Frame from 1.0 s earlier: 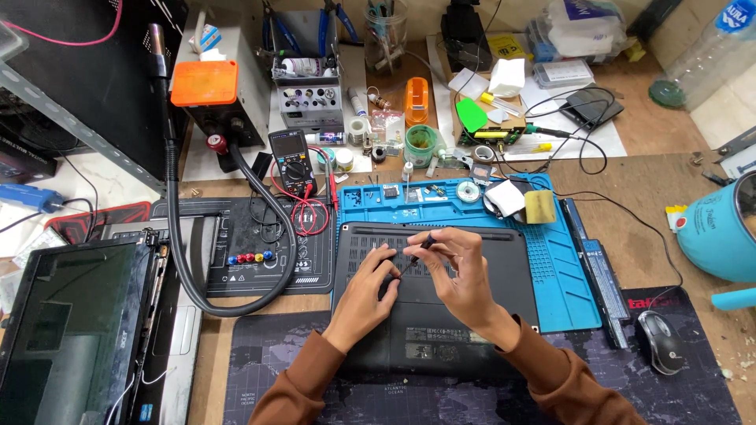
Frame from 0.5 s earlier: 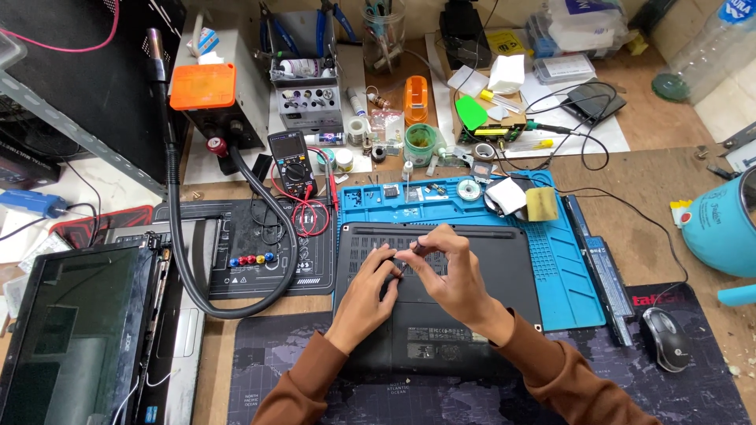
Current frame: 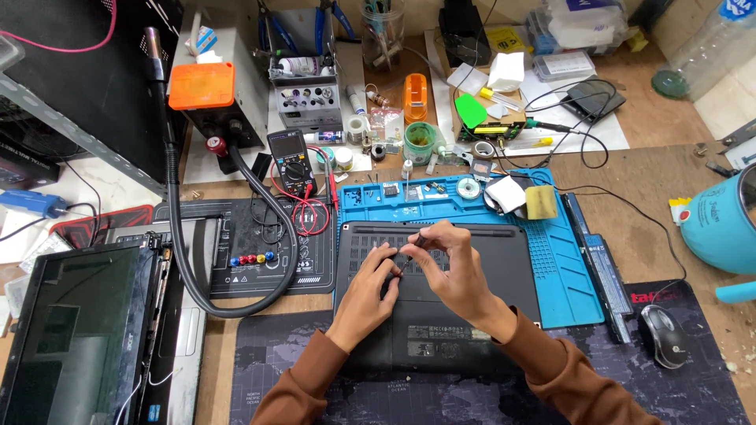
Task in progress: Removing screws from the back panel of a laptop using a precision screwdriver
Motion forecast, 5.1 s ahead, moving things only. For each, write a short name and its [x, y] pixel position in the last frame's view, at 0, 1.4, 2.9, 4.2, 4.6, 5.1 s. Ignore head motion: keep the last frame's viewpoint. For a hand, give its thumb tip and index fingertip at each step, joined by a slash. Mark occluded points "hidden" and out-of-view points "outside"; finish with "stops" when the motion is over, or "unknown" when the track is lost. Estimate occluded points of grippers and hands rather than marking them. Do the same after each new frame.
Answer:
right hand: [409, 250]/[426, 230] [402, 250]/[408, 225] [408, 251]/[418, 230] [422, 243]/[430, 218] [414, 245]/[420, 220] [402, 258]/[406, 248]

